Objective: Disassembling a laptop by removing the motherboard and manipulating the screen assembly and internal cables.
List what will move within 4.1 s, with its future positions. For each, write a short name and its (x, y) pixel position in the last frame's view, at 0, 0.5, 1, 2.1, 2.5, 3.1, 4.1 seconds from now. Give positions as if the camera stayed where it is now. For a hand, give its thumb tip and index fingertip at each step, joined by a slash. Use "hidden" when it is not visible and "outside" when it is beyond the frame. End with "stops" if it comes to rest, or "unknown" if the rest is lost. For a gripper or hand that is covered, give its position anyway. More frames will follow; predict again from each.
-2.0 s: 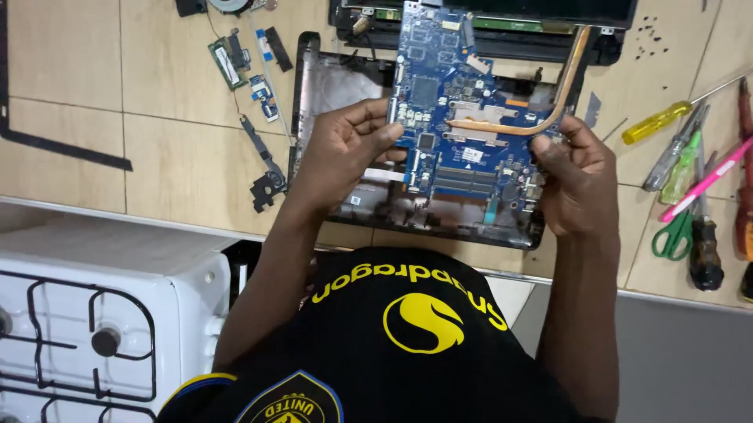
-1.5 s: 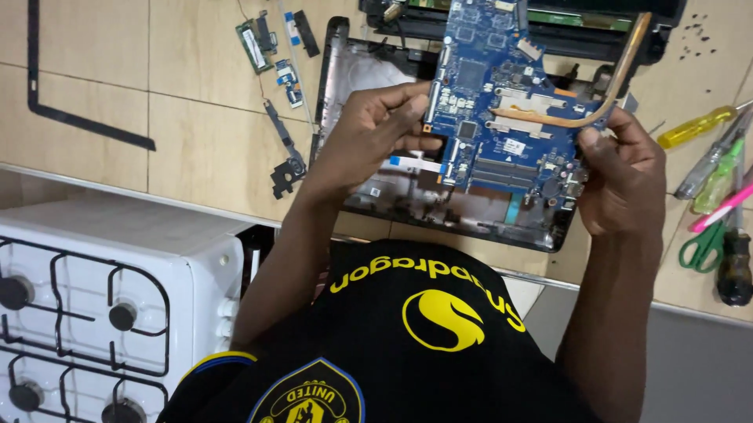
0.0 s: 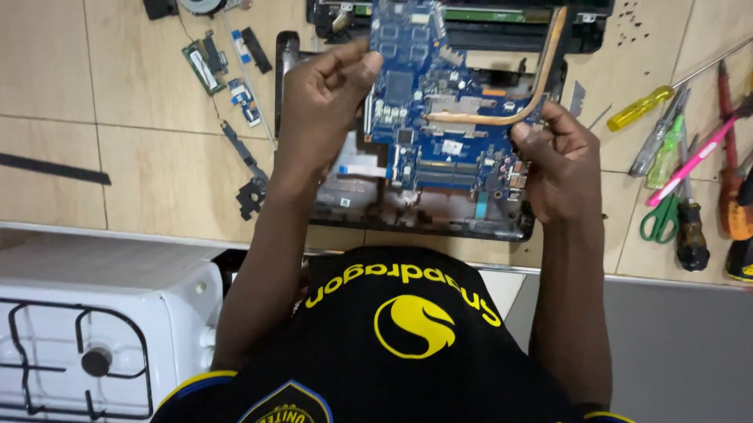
blue laptop motherboard with copper heat pipe: (445, 112) (441, 118) (444, 106) (464, 86) (463, 87) (449, 111) (452, 111)
left hand: (377, 63)/(369, 37) (429, 67)/(372, 1) (370, 101)/(380, 72) (406, 104)/(416, 73) (402, 100)/(420, 74) (411, 74)/(415, 61) (398, 85)/(384, 55)
right hand: (517, 130)/(513, 101) (515, 136)/(511, 109) (530, 129)/(514, 102) (470, 161)/(483, 122) (466, 164)/(482, 125) (549, 130)/(536, 93) (507, 160)/(515, 135)

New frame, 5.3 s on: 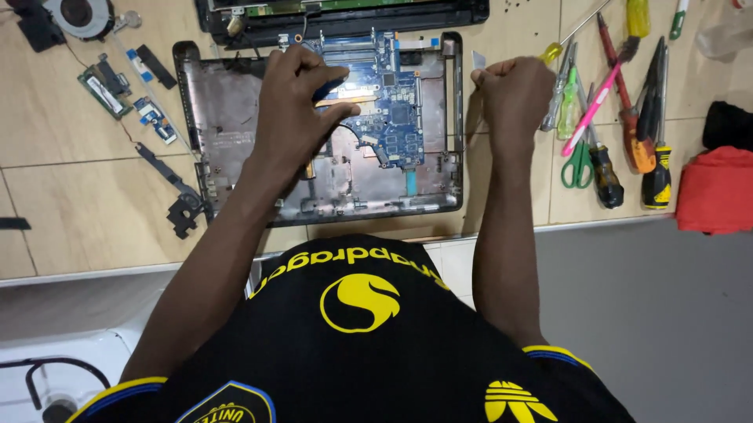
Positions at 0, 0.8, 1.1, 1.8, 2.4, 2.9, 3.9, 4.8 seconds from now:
blue laptop motherboard with copper heat pipe: (359, 96) (353, 92) (347, 90) stops
small trapezoid utility blade: (479, 62) (401, 92) (370, 89) (368, 87) (370, 87) (369, 90) hidden hidden
left hand: (361, 110)/(343, 70) (379, 113)/(372, 81) (371, 104)/(368, 78) stops
right hand: (473, 73)/(482, 79) (409, 89)/(424, 46) (375, 84)/(377, 83) (371, 80)/(374, 89) (373, 82)/(375, 86) (371, 84)/(372, 84) (385, 85)/(370, 85) (396, 93)/(370, 89)

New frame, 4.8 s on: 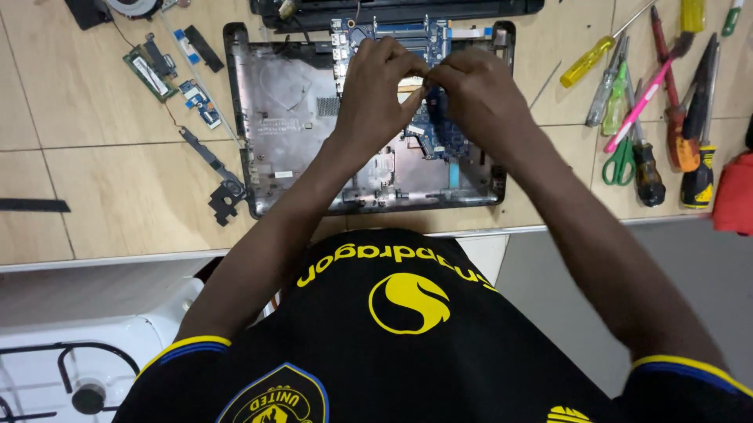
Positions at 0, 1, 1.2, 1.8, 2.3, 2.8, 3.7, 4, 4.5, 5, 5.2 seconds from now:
small trapezoid utility blade: hidden (431, 73) (430, 74) (428, 78) (437, 81) (434, 100) (433, 98) (433, 97) (432, 102) (407, 101) (395, 101)
left hand: (426, 86)/(424, 69) (426, 85)/(424, 69) (425, 90)/(423, 70) (417, 93)/(419, 76) (424, 102)/(423, 86) (422, 107)/(424, 95) (426, 109)/(421, 93) (417, 125)/(429, 98) (409, 129)/(425, 106) (390, 130)/(398, 113) (362, 128)/(368, 113)
right hand: (453, 82)/(427, 77) (435, 68)/(442, 81) (437, 66)/(441, 77) (433, 71)/(432, 69) (441, 75)/(440, 68) (439, 95)/(439, 108) (439, 107)/(431, 97) (437, 91)/(440, 96) (436, 96)/(440, 99) (445, 101)/(434, 97) (406, 97)/(404, 98)

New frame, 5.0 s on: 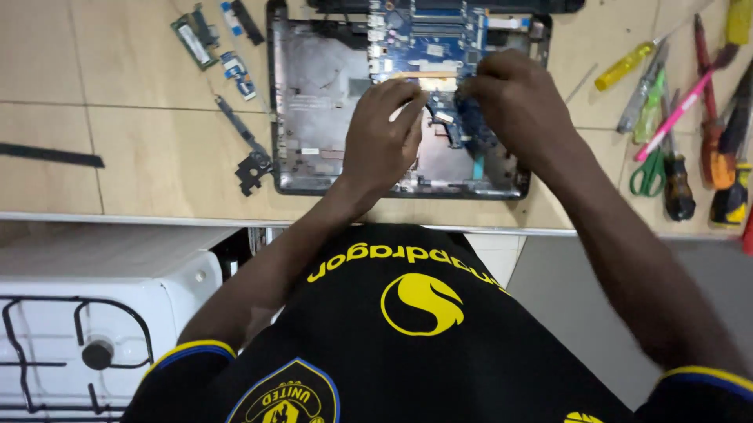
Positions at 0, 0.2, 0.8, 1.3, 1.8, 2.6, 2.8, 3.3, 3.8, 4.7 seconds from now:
small trapezoid utility blade: (435, 86) (424, 84) hidden hidden hidden hidden hidden hidden (427, 55) (412, 56)
left hand: (416, 112)/(426, 95) (389, 108)/(396, 93) (391, 112)/(398, 87) (388, 111)/(397, 87) (395, 106)/(401, 92) (395, 111)/(402, 94) (393, 110)/(401, 93) (393, 111)/(399, 96) (397, 104)/(405, 87) (400, 64)/(405, 50)
right hand: (473, 89)/(462, 84) (435, 80)/(433, 82) (412, 79)/(413, 83) (414, 78)/(415, 85) (415, 95)/(410, 93) (419, 107)/(411, 97) (415, 89)/(417, 86) (423, 111)/(413, 96) (434, 48)/(437, 51) (420, 47)/(416, 57)

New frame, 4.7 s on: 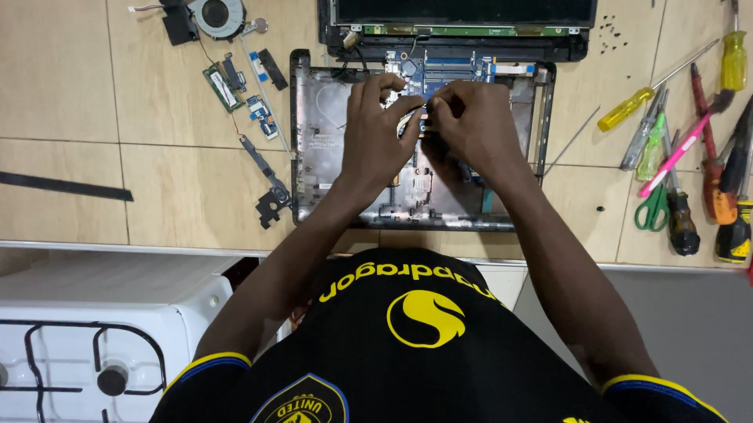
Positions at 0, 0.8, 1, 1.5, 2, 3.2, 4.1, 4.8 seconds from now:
small trapezoid utility blade: (428, 106) hidden hidden hidden hidden (552, 134) (560, 116) (560, 116)
long screwdriver with translucent yellow handle: (645, 94) (645, 94) (645, 94) (645, 94) (645, 94) (645, 94) (666, 99) (634, 102)
left hand: (417, 113)/(421, 101) (424, 121)/(423, 105) (423, 121)/(420, 105) (382, 115)/(420, 107) (378, 115)/(417, 102) (423, 115)/(426, 106) (532, 163)/(528, 160) (554, 135)/(552, 131)
right hand: (436, 99)/(431, 107) (439, 113)/(425, 104) (444, 115)/(436, 115) (445, 112)/(429, 111) (426, 120)/(418, 109) (563, 133)/(575, 119) (650, 123)/(670, 121) (624, 135)/(652, 124)

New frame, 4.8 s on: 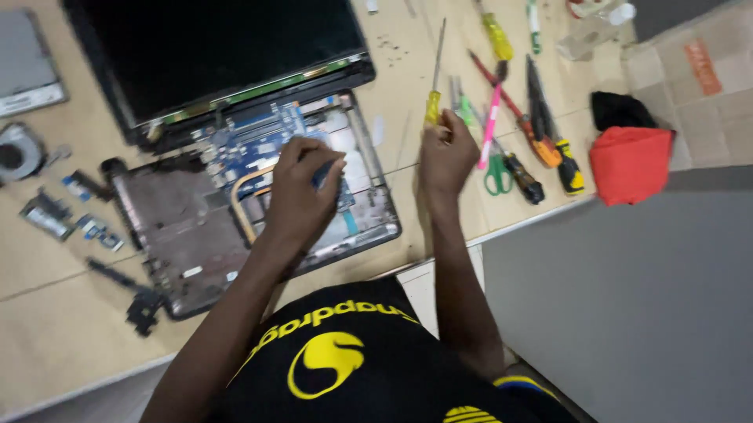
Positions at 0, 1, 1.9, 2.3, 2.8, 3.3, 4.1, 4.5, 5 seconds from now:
blue laptop motherboard with copper heat pipe: (278, 165) (278, 165) (273, 168) (276, 164) (283, 149) (280, 157) (278, 160) stops
long screwdriver with translucent yellow handle: (434, 96) (332, 232) (355, 143) (369, 157) (352, 181) (358, 177) (358, 160) (379, 154) (362, 134)
left hand: (342, 160)/(343, 156) (253, 190)/(260, 191) (232, 187)/(195, 179) (162, 230)/(201, 179) (265, 178)/(261, 159) (285, 175)/(263, 166) (278, 176)/(261, 172) (280, 179)/(261, 176) (281, 167)/(252, 190)
right hand: (431, 128)/(448, 111) (336, 249)/(331, 224) (324, 167)/(336, 158) (334, 163)/(341, 160) (315, 185)/(324, 187) (345, 197)/(353, 168) (361, 168)/(372, 146) (392, 134)/(383, 140) (340, 135)/(344, 129)

